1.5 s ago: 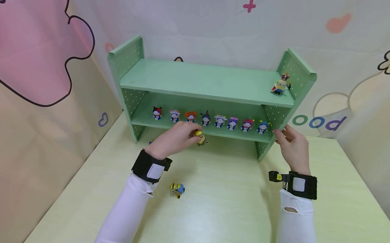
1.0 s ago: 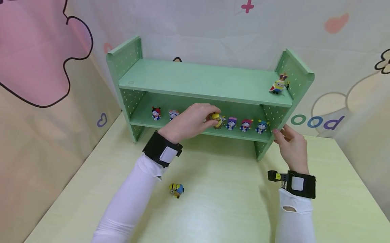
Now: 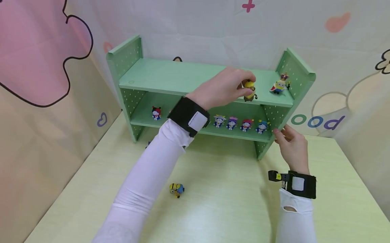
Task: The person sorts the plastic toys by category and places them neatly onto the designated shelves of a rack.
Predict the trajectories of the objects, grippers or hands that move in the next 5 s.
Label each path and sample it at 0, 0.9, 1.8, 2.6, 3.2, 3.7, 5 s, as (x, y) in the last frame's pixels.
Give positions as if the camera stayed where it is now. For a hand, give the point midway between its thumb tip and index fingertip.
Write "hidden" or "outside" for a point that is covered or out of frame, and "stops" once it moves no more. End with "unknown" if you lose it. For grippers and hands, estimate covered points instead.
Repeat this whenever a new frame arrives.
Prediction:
tall minion figure in dark wrap: (249, 91) (258, 80) stops
left hand: (252, 93) (260, 82) (259, 81) (262, 79) (249, 71) (228, 78) (160, 126)

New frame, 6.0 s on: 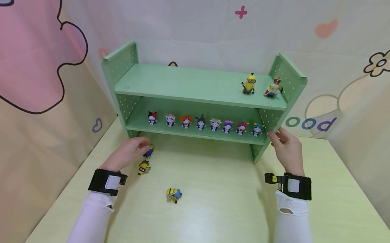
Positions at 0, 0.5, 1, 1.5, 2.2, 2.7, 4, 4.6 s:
minion figure in purple cape: (149, 151) (149, 151) (150, 151) (150, 148) (147, 147) (150, 145) (191, 109) (212, 83)
left hand: (157, 144) (163, 142) (159, 147) (160, 145) (156, 146) (161, 143) (200, 110) (219, 83)

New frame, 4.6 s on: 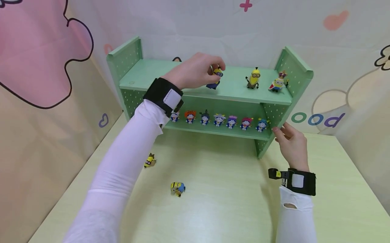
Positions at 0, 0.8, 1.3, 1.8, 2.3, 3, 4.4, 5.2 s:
minion figure in purple cape: (215, 78) (230, 76) (226, 76) stops
left hand: (223, 78) (234, 76) (231, 76) (230, 78) (231, 79) (232, 77) (181, 118) (159, 149)

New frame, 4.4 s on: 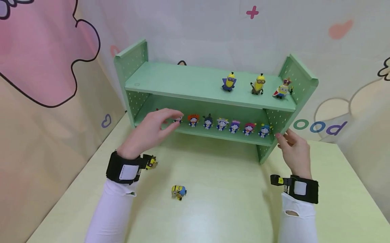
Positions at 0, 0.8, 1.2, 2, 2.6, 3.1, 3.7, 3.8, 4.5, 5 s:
caveman minion figure with club: (152, 163) (152, 163) (152, 163) (151, 163) (152, 163) (153, 162) (153, 161) (153, 160) (153, 158) (156, 154)
left hand: (186, 120) (161, 151) (157, 157) (157, 162) (157, 163) (156, 162) (156, 157) (156, 156) (159, 152) (162, 148)

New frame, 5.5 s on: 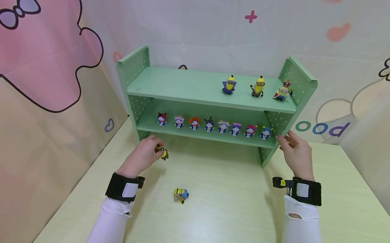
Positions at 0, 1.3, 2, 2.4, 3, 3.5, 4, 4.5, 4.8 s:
caveman minion figure with club: (162, 153) (173, 115) (189, 78) (195, 77) (195, 80) stops
left hand: (169, 148) (179, 112) (195, 77) (201, 77) (202, 80) (201, 81) (202, 81) (204, 77) (203, 76)

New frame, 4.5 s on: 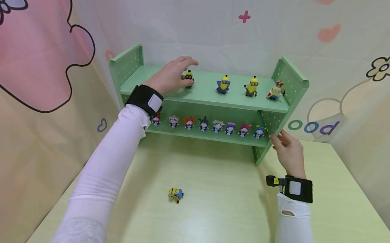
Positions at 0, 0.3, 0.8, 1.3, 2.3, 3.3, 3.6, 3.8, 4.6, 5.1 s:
minion figure in blue overalls: (175, 194) (175, 194) (175, 194) (175, 194) (175, 194) (176, 197) (176, 197) (176, 197) (176, 192) (174, 185)
left hand: (199, 76) (197, 75) (183, 82) (174, 115) (190, 174) (181, 196) (178, 197) (178, 195) (178, 190) (180, 184)

